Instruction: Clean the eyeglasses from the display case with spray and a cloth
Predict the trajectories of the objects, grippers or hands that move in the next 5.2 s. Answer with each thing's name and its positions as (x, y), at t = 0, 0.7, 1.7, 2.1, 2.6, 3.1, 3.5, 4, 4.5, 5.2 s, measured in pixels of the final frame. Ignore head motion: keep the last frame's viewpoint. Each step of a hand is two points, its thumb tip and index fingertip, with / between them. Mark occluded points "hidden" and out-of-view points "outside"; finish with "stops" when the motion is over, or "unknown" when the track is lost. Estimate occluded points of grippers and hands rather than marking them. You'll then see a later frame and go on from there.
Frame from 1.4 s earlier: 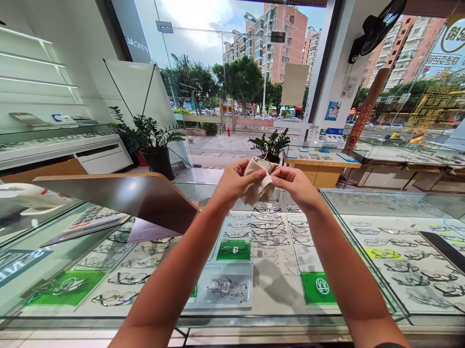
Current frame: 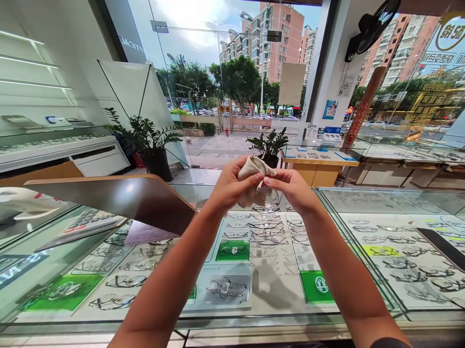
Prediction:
beige cleaning cloth: (254, 181) (255, 179) (256, 183) (255, 180) (243, 177) (243, 183) (238, 178) (229, 171) (228, 169) (226, 168)
thin rose-gold eyeglasses: (264, 188) (265, 187) (266, 188) (264, 187) (268, 166) (272, 174) (274, 184) (271, 165) (268, 161) (267, 160)
left hand: (266, 175)/(261, 171) (269, 171)/(261, 172) (258, 167)/(261, 174) (258, 160)/(257, 175) (251, 156)/(253, 162) (273, 197)/(265, 158) (275, 196)/(275, 172) (263, 180)/(252, 153) (261, 175)/(247, 151) (260, 172)/(247, 149)
right hand: (263, 181)/(259, 181) (261, 183)/(261, 188) (265, 182)/(262, 182) (258, 184)/(258, 188) (279, 167)/(277, 171) (286, 178)/(286, 185) (284, 185)/(286, 192) (291, 185)/(292, 159) (283, 174)/(289, 152) (283, 172)/(288, 149)

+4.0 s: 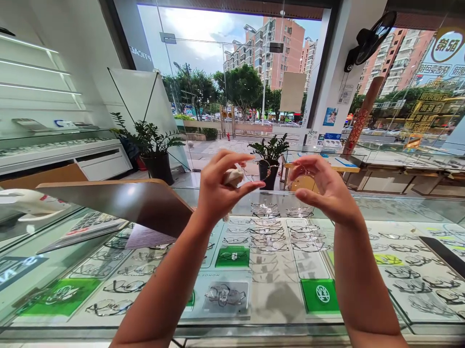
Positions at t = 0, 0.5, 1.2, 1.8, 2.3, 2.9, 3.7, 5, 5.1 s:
thin rose-gold eyeglasses: (273, 172) (271, 168) (270, 167) (267, 164) stops
left hand: (266, 186)/(256, 160) (264, 182)/(251, 158) (263, 179)/(251, 157) (259, 172)/(250, 154) (262, 171)/(244, 158) (264, 172)/(243, 162) (263, 173)/(244, 162) (264, 174)/(247, 160) (262, 174)/(245, 158)
right hand: (293, 192)/(293, 167) (285, 181)/(291, 160) (285, 178)/(290, 157) (286, 176)/(293, 159) (288, 175)/(293, 158) stops

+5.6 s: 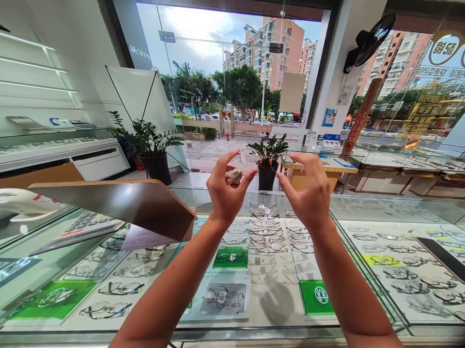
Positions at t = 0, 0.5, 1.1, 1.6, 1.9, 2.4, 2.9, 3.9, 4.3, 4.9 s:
beige cleaning cloth: (233, 177) (232, 179) (232, 176) (235, 176) (236, 175) (237, 171) (238, 174) (254, 185) (279, 198) hidden
thin rose-gold eyeglasses: (263, 160) (262, 163) (262, 163) (262, 165) (263, 166) (263, 167) (262, 171) (266, 167) (292, 207) (306, 212)
left hand: (257, 171)/(239, 153) (256, 174)/(236, 154) (257, 172)/(238, 154) (258, 174)/(241, 156) (260, 173)/(244, 156) (256, 173)/(242, 154) (261, 177)/(246, 158) (278, 181)/(274, 184) (295, 203)/(288, 209) (300, 216)/(299, 214)
right hand: (283, 174)/(287, 158) (290, 168)/(287, 160) (296, 168)/(289, 166) (297, 171)/(293, 167) (297, 171)/(295, 167) (295, 172)/(293, 169) (292, 172)/(288, 167) (274, 181)/(267, 180) (338, 196)/(339, 210) (335, 200)/(337, 214)

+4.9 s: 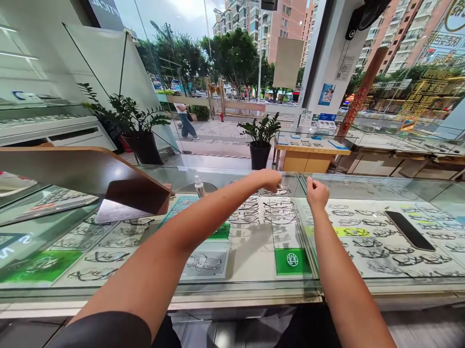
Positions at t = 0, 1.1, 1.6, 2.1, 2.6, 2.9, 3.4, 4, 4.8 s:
beige cleaning cloth: hidden hidden hidden (227, 164) (157, 146) (158, 141) (192, 146) stops
black round-rimmed eyeglasses: hidden hidden (281, 187) (238, 177) (183, 153) (190, 149) (216, 150) stops
left hand: (273, 192)/(273, 191) (275, 192)/(278, 187) (278, 188)/(279, 186) (243, 172)/(237, 177) (184, 146)/(185, 155) (184, 138)/(188, 151) (216, 142)/(216, 150) (219, 145)/(217, 151) (218, 145)/(216, 151)
right hand: (309, 178)/(311, 191) (302, 184)/(301, 185) (302, 185)/(304, 187) (298, 188)/(301, 189) (246, 171)/(251, 174) (199, 155)/(209, 158) (221, 154)/(229, 155) (219, 156)/(227, 157) (211, 153)/(224, 157)

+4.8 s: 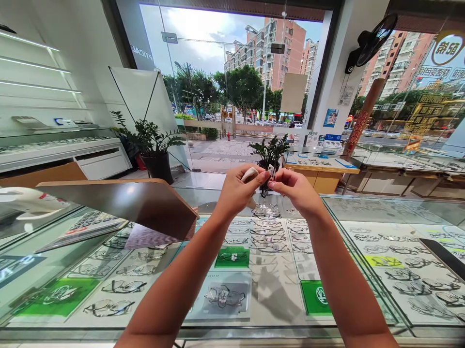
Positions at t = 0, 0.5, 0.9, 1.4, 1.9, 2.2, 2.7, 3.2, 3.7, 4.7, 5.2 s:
beige cleaning cloth: (248, 176) (245, 174) (240, 170) (247, 175) (241, 169) (235, 167) (254, 176) (258, 179) (253, 179) (218, 250) (208, 254)
black round-rimmed eyeglasses: (270, 180) (269, 174) (271, 172) (266, 177) (268, 168) (264, 169) (268, 177) (272, 180) (277, 179) (287, 206) (284, 207)
left hand: (274, 176)/(266, 179) (264, 174)/(258, 181) (260, 168)/(254, 175) (271, 175)/(263, 179) (259, 165)/(253, 172) (251, 159)/(245, 168) (273, 174)/(268, 179) (280, 180)/(271, 184) (273, 177)/(267, 169) (236, 219)/(228, 222) (232, 213)/(229, 210)
right hand: (267, 183)/(273, 185) (298, 164)/(298, 163) (293, 167)/(294, 159) (271, 180)/(264, 173) (278, 176)/(275, 176) (276, 183)/(276, 190) (266, 192)/(263, 175) (263, 192)/(260, 176) (269, 182)/(267, 182) (282, 213)/(278, 207) (282, 215)/(275, 207)

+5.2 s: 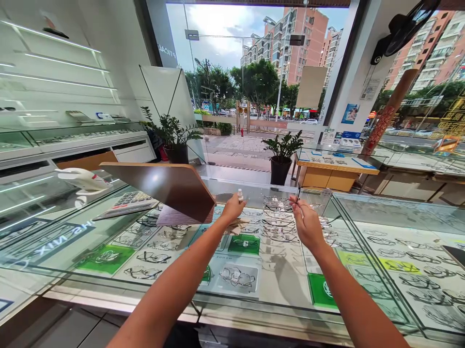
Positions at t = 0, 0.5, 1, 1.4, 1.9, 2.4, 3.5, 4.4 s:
black round-rimmed eyeglasses: (296, 198) (296, 199) (287, 207) (286, 207) (281, 210) (280, 219) (294, 205) (293, 205)
small white spray bottle: (240, 198) (256, 202) (251, 203) (249, 206) (257, 205) (266, 210) (252, 196) (236, 195)
left hand: (245, 202)/(243, 200) (259, 188)/(261, 204) (244, 182)/(253, 210) (247, 183)/(249, 210) (262, 191)/(260, 214) (273, 203)/(262, 223) (257, 197)/(255, 199) (244, 197)/(234, 187)
right hand: (294, 205)/(288, 198) (294, 207)/(283, 204) (287, 210)/(278, 214) (288, 209)/(277, 214) (283, 211)/(274, 219) (277, 219)/(267, 230) (296, 204)/(285, 207) (294, 205)/(285, 208)

